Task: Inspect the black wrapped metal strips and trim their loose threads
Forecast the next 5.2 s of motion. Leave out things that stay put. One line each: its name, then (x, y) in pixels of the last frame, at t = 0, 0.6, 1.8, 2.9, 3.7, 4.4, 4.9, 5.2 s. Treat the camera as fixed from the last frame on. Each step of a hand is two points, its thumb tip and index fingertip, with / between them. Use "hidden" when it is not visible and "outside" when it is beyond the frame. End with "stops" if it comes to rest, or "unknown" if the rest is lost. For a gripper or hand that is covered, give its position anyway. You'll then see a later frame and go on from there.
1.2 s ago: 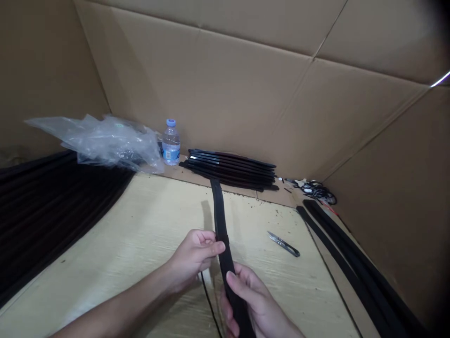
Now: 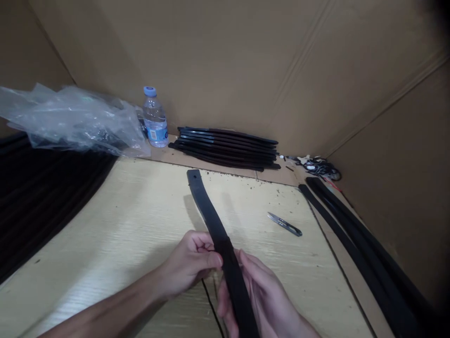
thin black wrapping cord: (211, 304) (217, 311) (213, 304) hidden (206, 300) (209, 305) (210, 307) (207, 301)
left hand: (227, 261)/(230, 260) (231, 256)/(224, 271) (226, 247)/(219, 257) unknown
right hand: (237, 250)/(223, 266) (237, 244)/(231, 265) (237, 262)/(227, 261) (236, 249)/(225, 272) (225, 275)/(218, 266) (234, 252)/(233, 272) (236, 248)/(228, 269) (238, 256)/(233, 269)

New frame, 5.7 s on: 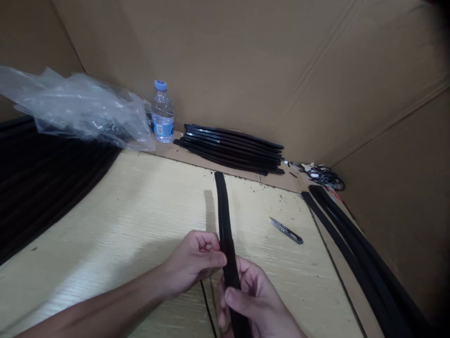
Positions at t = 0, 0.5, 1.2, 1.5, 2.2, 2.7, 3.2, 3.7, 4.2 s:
left hand: (229, 259)/(216, 260) (226, 240)/(211, 247) (229, 251)/(215, 261) (233, 257)/(220, 266) (229, 270)/(228, 263) (233, 266)/(231, 268) (229, 243)/(218, 253) (233, 252)/(233, 256) (233, 257)/(228, 275)
right hand: (227, 294)/(224, 285) (237, 260)/(231, 259) (242, 249)/(234, 268) (240, 247)/(225, 266) (232, 291)/(229, 278) (241, 254)/(231, 271) (241, 254)/(240, 270) (228, 268)/(226, 262) (241, 247)/(236, 265)

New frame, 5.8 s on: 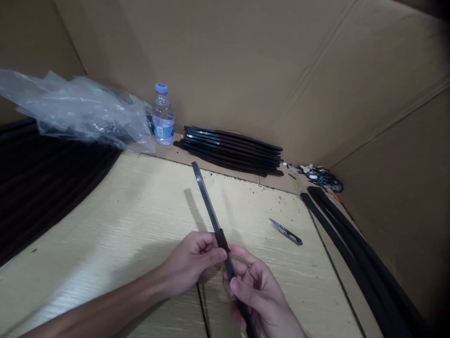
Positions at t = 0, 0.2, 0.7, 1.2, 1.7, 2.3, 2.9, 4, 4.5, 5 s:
right hand: (230, 281)/(225, 253) (227, 290)/(229, 277) (243, 262)/(237, 261) (225, 300)/(236, 281) (234, 276)/(226, 246) (243, 266)/(240, 266) (229, 306)/(232, 284) (245, 255)/(237, 261) (227, 296)/(229, 282) (233, 266)/(232, 257)

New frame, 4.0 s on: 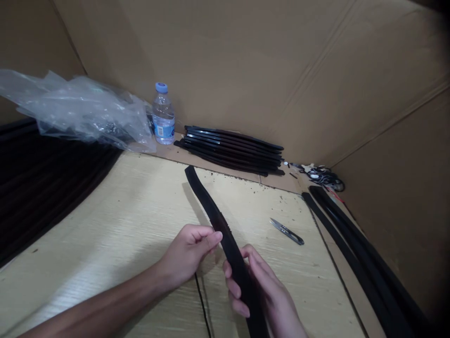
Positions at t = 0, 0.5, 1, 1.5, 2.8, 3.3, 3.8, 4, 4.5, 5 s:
thin black wrapping cord: (202, 302) (203, 305) (201, 306) (203, 311) (210, 321) (207, 313) (208, 314) (208, 313) (209, 318) (208, 313)
left hand: (224, 234)/(207, 257) (227, 245)/(215, 264) (226, 240)/(218, 258) (237, 258)/(238, 261) (234, 253)/(234, 269) (233, 255)/(224, 266) (238, 270)/(228, 269) (236, 269)/(228, 272) (238, 263)/(232, 273) (234, 251)/(228, 266)
right hand: (246, 255)/(238, 261) (229, 296)/(230, 282) (235, 266)/(233, 256) (234, 275)/(243, 271) (243, 244)/(235, 269) (242, 258)/(246, 274) (230, 289)/(236, 271) (238, 264)/(238, 276) (243, 254)/(233, 277) (244, 259)/(240, 268)

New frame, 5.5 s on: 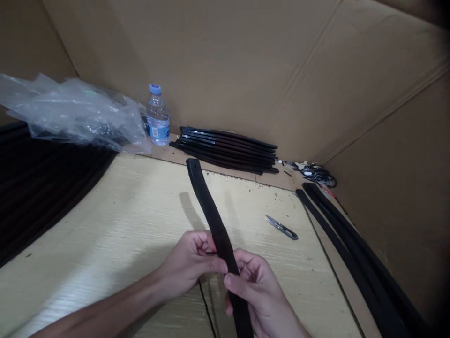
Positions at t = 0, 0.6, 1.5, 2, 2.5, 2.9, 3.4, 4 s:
curved black metal strip: (224, 249) (231, 251) (228, 251) (225, 250) (220, 252) (215, 240) (221, 237) (216, 240)
thin black wrapping cord: (206, 305) (206, 311) (201, 313) (200, 308) (197, 301) (187, 277) (187, 278) (194, 275)
left hand: (232, 271)/(228, 260) (234, 261)/(222, 266) (217, 232)/(215, 257) (225, 248)/(218, 254) (218, 242)/(204, 262) (203, 210)/(190, 224) (203, 208)/(190, 228) (206, 216)/(189, 235)
right hand: (224, 276)/(223, 268) (239, 248)/(230, 268) (235, 254)/(236, 272) (236, 256)/(231, 258) (231, 281)/(215, 274) (234, 248)/(212, 272) (229, 250)/(232, 264) (229, 296)/(236, 286)

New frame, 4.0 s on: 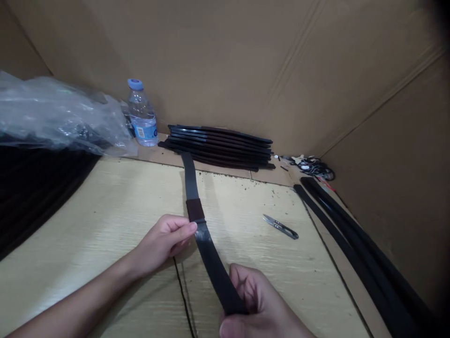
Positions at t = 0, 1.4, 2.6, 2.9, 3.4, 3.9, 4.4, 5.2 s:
curved black metal strip: (207, 250) (206, 238) (204, 241) (210, 243) (212, 242) (202, 243) (214, 245) (223, 257)
thin black wrapping cord: (182, 293) (186, 279) (189, 283) (188, 283) (189, 284) (191, 284) (192, 293) (207, 317)
left hand: (195, 222)/(178, 245) (198, 223)/(181, 243) (195, 232)/(196, 237) (200, 233)/(197, 244) (201, 233)/(195, 249) (201, 233)/(202, 247) (211, 240)/(217, 244) (226, 272)/(228, 282)
right hand: (221, 320)/(231, 302) (232, 273)/(228, 284) (224, 281)/(213, 276) (221, 285)/(224, 281) (223, 284)/(230, 286) (228, 282)/(220, 265) (221, 306)/(234, 290) (234, 258)/(228, 278)

